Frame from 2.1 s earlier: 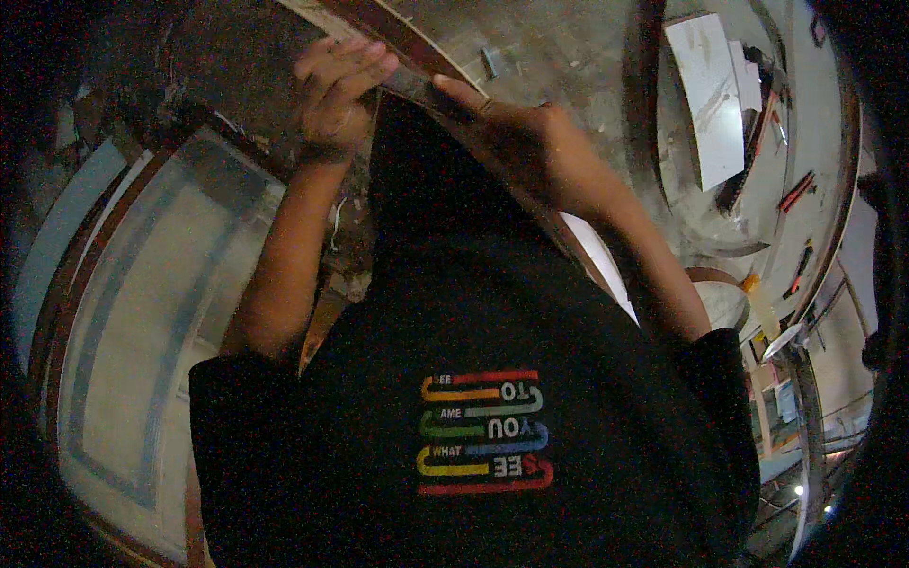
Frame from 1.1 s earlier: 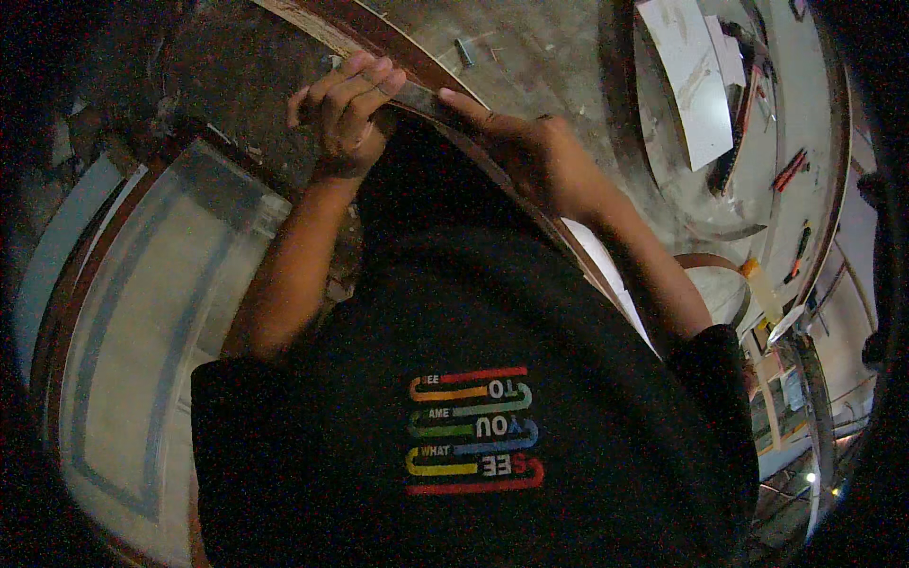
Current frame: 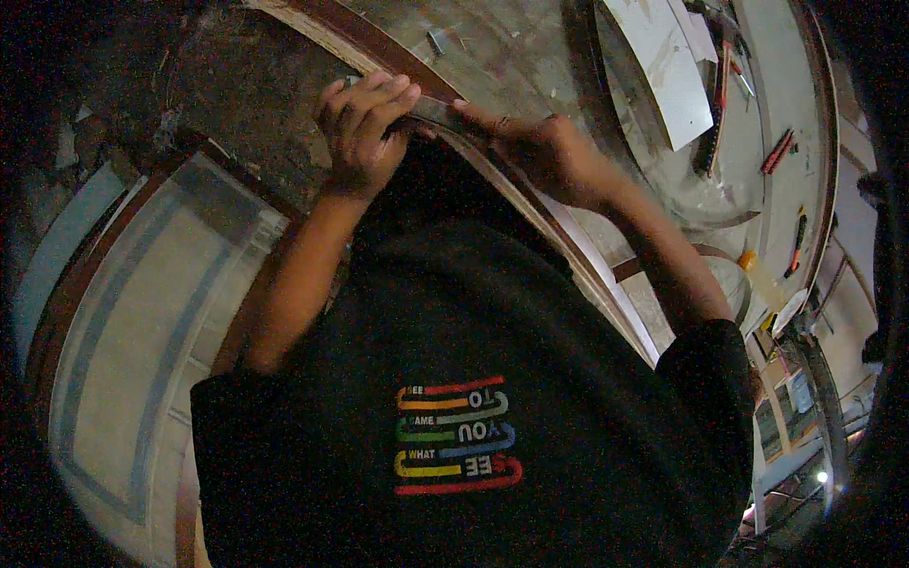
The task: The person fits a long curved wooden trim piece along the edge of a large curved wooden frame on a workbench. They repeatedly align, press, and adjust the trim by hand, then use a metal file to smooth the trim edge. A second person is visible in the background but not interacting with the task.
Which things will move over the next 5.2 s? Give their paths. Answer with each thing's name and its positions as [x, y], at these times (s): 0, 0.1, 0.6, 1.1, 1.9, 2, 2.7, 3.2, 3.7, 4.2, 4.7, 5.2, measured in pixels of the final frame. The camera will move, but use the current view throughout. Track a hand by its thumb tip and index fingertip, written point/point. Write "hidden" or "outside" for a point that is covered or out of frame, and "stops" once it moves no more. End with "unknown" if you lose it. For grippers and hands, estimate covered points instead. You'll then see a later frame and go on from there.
flat metal file: [432, 109] [443, 110] [458, 119] [448, 116] [449, 131] [449, 135] [447, 123] [441, 138] [455, 169] [432, 152] [467, 139] [463, 155]
left hand: [427, 123]/[418, 91] [440, 135]/[428, 95] [414, 120]/[446, 98] [405, 116]/[441, 97] [464, 158]/[435, 115] [463, 160]/[435, 119] [457, 154]/[429, 105] [405, 141]/[424, 111] [434, 148]/[439, 135] [438, 154]/[422, 118] [476, 166]/[450, 117] [447, 159]/[443, 123]
right hand: [508, 147]/[466, 114] [527, 138]/[483, 108] [539, 147]/[498, 121] [521, 165]/[491, 132] [548, 166]/[494, 135] [543, 175]/[492, 137] [535, 146]/[485, 120] [549, 160]/[486, 125] [565, 210]/[495, 166] [526, 182]/[476, 154] [545, 149]/[541, 151] [530, 173]/[540, 181]

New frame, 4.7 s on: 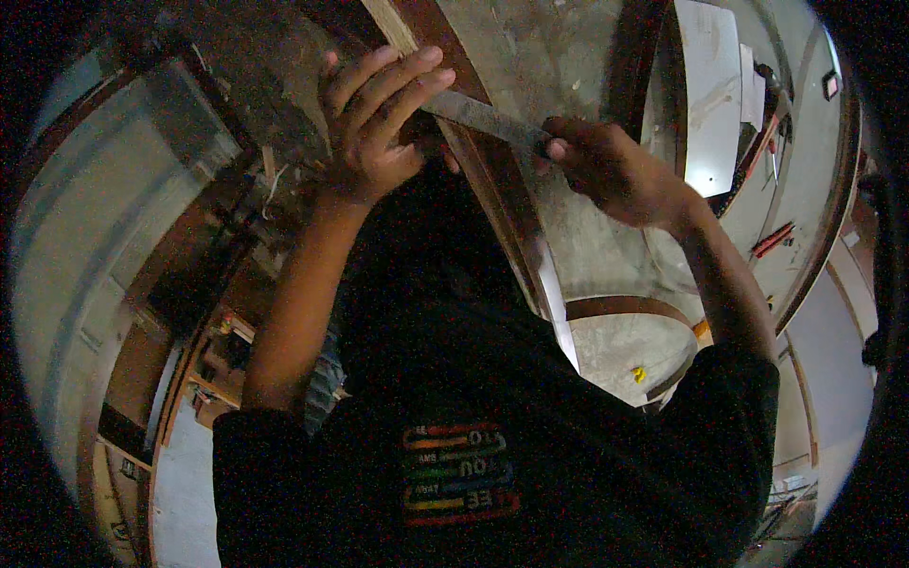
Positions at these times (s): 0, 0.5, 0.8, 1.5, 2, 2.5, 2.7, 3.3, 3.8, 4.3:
flat metal file: [457, 108] [445, 125] [479, 128] [454, 144] [489, 167] [470, 172] [486, 185] [486, 204] [510, 214] [517, 229]
left hand: [458, 143]/[447, 75] [426, 124]/[435, 80] [462, 165]/[465, 96] [449, 150]/[460, 111] [460, 168]/[489, 154] [455, 169]/[478, 154] [467, 193]/[494, 164] [464, 193]/[488, 185] [483, 237]/[506, 200] [492, 230]/[519, 221]
right hand: [547, 150]/[539, 151] [520, 171]/[526, 185] [541, 165]/[543, 172] [510, 189]/[513, 198] [536, 202]/[537, 203] [509, 211]/[514, 218] [534, 219]/[537, 224] [521, 236]/[526, 244] [551, 244]/[551, 251] [557, 258]/[564, 261]

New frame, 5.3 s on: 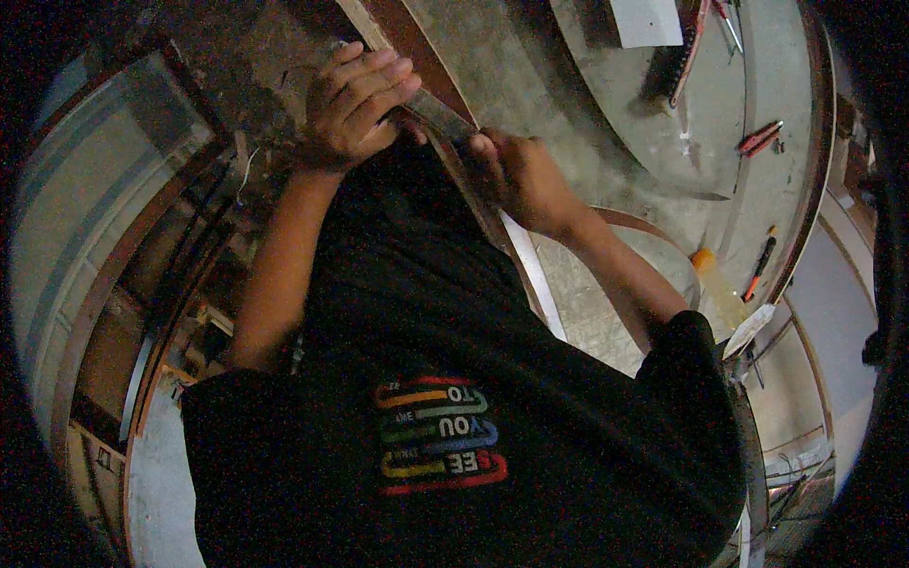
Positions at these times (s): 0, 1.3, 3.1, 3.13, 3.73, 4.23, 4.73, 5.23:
flat metal file: [428, 108] [436, 145] [440, 155] [445, 151] [477, 131] [472, 118] [482, 131] [498, 155]
left hand: [402, 103]/[414, 83] [432, 153]/[438, 125] [435, 173]/[441, 161] [436, 171]/[443, 159] [471, 164]/[466, 128] [467, 147]/[466, 98] [479, 174]/[484, 114] [485, 184]/[497, 140]
right hand: [472, 139]/[479, 159] [475, 173]/[481, 190] [475, 182]/[481, 185] [477, 177]/[483, 182] [502, 146]/[512, 147] [500, 148]/[514, 150] [511, 168]/[519, 167] [524, 182]/[530, 177]

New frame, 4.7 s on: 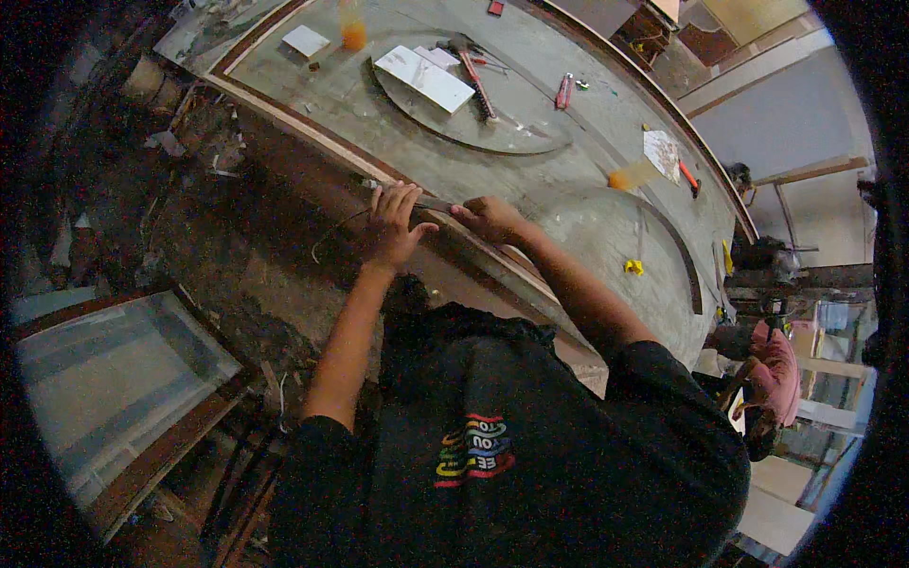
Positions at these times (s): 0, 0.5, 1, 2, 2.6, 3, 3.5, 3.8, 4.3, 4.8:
flat metal file: [425, 202] [443, 211] [441, 212] [427, 223] [457, 240] [451, 244] [456, 237] stops
left hand: [438, 226]/[419, 188] [445, 229]/[433, 194] [441, 223]/[435, 198] [426, 229]/[422, 208] [458, 256]/[458, 222] [454, 249]/[455, 222] [445, 254]/[458, 221] [446, 254]/[456, 222] [449, 256]/[458, 221] [426, 244]/[446, 218]
right hand: [454, 211]/[464, 221] [467, 216]/[476, 224] [468, 217]/[473, 235] [456, 231]/[460, 242] [492, 248]/[500, 246] [483, 250]/[489, 252] [484, 247]/[484, 243] [487, 252]/[493, 253] [488, 252]/[492, 254] [492, 249]/[500, 252]

